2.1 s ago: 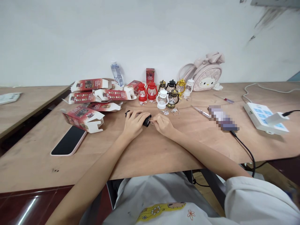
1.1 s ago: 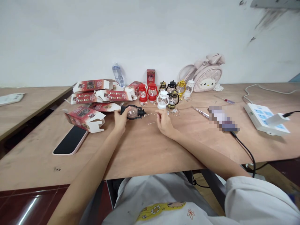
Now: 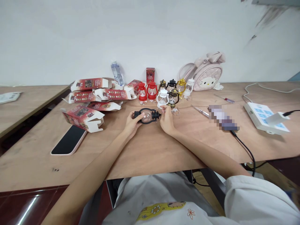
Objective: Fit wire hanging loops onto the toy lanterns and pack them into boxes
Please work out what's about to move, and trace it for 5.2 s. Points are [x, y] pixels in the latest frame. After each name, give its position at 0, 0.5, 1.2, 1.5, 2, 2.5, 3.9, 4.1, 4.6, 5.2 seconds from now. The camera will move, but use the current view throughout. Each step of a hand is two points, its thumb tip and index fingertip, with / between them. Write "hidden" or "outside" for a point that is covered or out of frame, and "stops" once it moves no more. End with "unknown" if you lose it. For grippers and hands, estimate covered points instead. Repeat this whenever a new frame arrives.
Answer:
left hand: [145, 113]/[140, 113] [144, 112]/[140, 113] [144, 112]/[143, 112] [142, 112]/[142, 113] [144, 113]/[141, 113] [145, 115]/[142, 114] [148, 118]/[142, 115] [150, 119]/[143, 116] [148, 116]/[142, 114] [148, 117]/[142, 112]
right hand: [163, 111]/[161, 108] [164, 111]/[162, 108] [163, 112]/[162, 108] [162, 114]/[159, 110] [162, 116]/[157, 111] [163, 117]/[158, 112] [161, 114]/[158, 110] [160, 115]/[158, 113] [162, 112]/[159, 109] [163, 110]/[158, 108]

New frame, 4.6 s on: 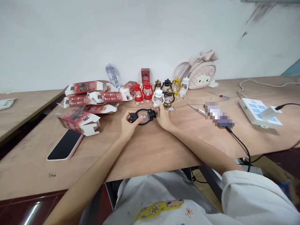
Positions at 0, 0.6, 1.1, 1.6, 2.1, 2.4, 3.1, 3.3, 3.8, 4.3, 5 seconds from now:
black toy lantern: [143, 117] [142, 114] [141, 114] [146, 118] [154, 111] stops
red cardboard lantern box: [111, 97] [111, 97] [111, 97] [111, 97] [111, 97] [111, 97] [111, 97] [109, 99] [112, 100] [119, 100] [118, 100]
left hand: [144, 117]/[137, 115] [144, 118]/[138, 113] [146, 121]/[141, 113] [148, 126]/[143, 116] [112, 114]/[108, 107] [113, 114]/[111, 109] [109, 111]/[104, 106] [109, 111]/[104, 107] [110, 112]/[107, 109] [111, 106]/[103, 101] [116, 109]/[107, 100]
right hand: [158, 112]/[155, 109] [158, 110]/[154, 108] [144, 126]/[144, 119] [142, 124]/[147, 110] [149, 113]/[156, 105] [149, 113]/[156, 104] [151, 115]/[154, 104] [152, 115]/[155, 104] [150, 118]/[151, 108] stops

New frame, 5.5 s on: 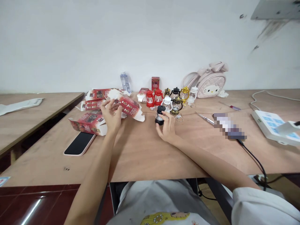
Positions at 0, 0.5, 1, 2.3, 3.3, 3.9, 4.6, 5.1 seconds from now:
red cardboard lantern box: [127, 106] [142, 114] [144, 115] [143, 115] [143, 114] [146, 114] stops
left hand: [121, 106]/[116, 100] [149, 123]/[145, 117] [149, 125]/[147, 115] [148, 125]/[150, 114] [147, 123]/[149, 118] [150, 125]/[148, 117] [148, 127]/[148, 111] [152, 126]/[150, 113]
right hand: [158, 124]/[159, 114] [155, 127]/[156, 116] [157, 125]/[155, 126] [157, 124]/[153, 118] [157, 124]/[152, 124] [156, 124]/[155, 129] [155, 127]/[151, 130] [153, 125]/[152, 123]

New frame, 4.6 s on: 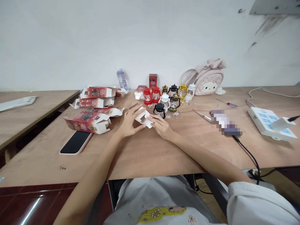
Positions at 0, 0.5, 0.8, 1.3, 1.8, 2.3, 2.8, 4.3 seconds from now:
red cardboard lantern box: [142, 116] [142, 114] [145, 116] [143, 114] [143, 114] [145, 114] [144, 118] [143, 123]
left hand: [145, 125]/[145, 109] [149, 124]/[147, 111] [150, 125]/[151, 116] [146, 122]/[148, 115] [145, 118]/[145, 113] [147, 120]/[149, 116] [148, 132]/[146, 110] [142, 126]/[146, 116]
right hand: [152, 125]/[149, 128] [151, 123]/[149, 121] [153, 121]/[150, 119] [149, 127]/[151, 118] [149, 123]/[151, 124] [148, 123]/[153, 128] [153, 120]/[155, 123] [151, 123]/[154, 119]

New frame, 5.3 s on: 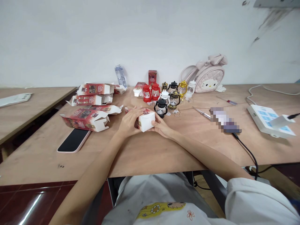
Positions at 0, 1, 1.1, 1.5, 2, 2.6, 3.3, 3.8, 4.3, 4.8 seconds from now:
black toy lantern: [161, 108] [161, 108] [161, 108] [161, 110] [139, 101] [140, 100] [144, 107] [147, 111] hidden hidden
red cardboard lantern box: [144, 120] [143, 106] [142, 107] [142, 112] [142, 114] [143, 117] [144, 115] [147, 118] [148, 119] [148, 120]
left hand: [146, 126]/[145, 113] [144, 117]/[131, 100] [144, 117]/[131, 98] [145, 121]/[135, 98] unknown
right hand: [152, 121]/[147, 112] [149, 126]/[144, 120] [152, 121]/[151, 111] [157, 113]/[164, 101] [147, 89]/[144, 88] [138, 108]/[140, 91] [143, 107]/[145, 105] [155, 96]/[146, 98] [145, 107]/[138, 93] [141, 111]/[135, 110]

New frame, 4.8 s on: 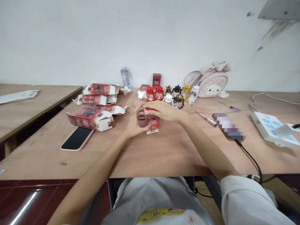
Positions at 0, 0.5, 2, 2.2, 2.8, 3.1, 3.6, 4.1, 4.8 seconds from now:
red cardboard lantern box: [152, 122] [152, 121] [162, 81] [166, 79] stops
white toy lantern: [168, 99] [168, 99] [168, 99] [166, 104] [145, 118] [145, 116] [136, 113] [149, 120] [150, 122]
left hand: [153, 126]/[143, 102] [153, 127]/[140, 101] [151, 128]/[151, 120] [150, 128]/[150, 120] [151, 118]/[148, 112] [150, 117]/[146, 111] [143, 113]/[139, 109] [147, 123]/[150, 114] [149, 123]/[152, 115]
right hand: [146, 113]/[140, 111] [147, 125]/[140, 111] [164, 87]/[165, 80] [162, 100]/[165, 96] [158, 116]/[156, 116] [162, 119]/[161, 114] [159, 127]/[155, 121] [161, 124]/[158, 120] [163, 125]/[158, 121]

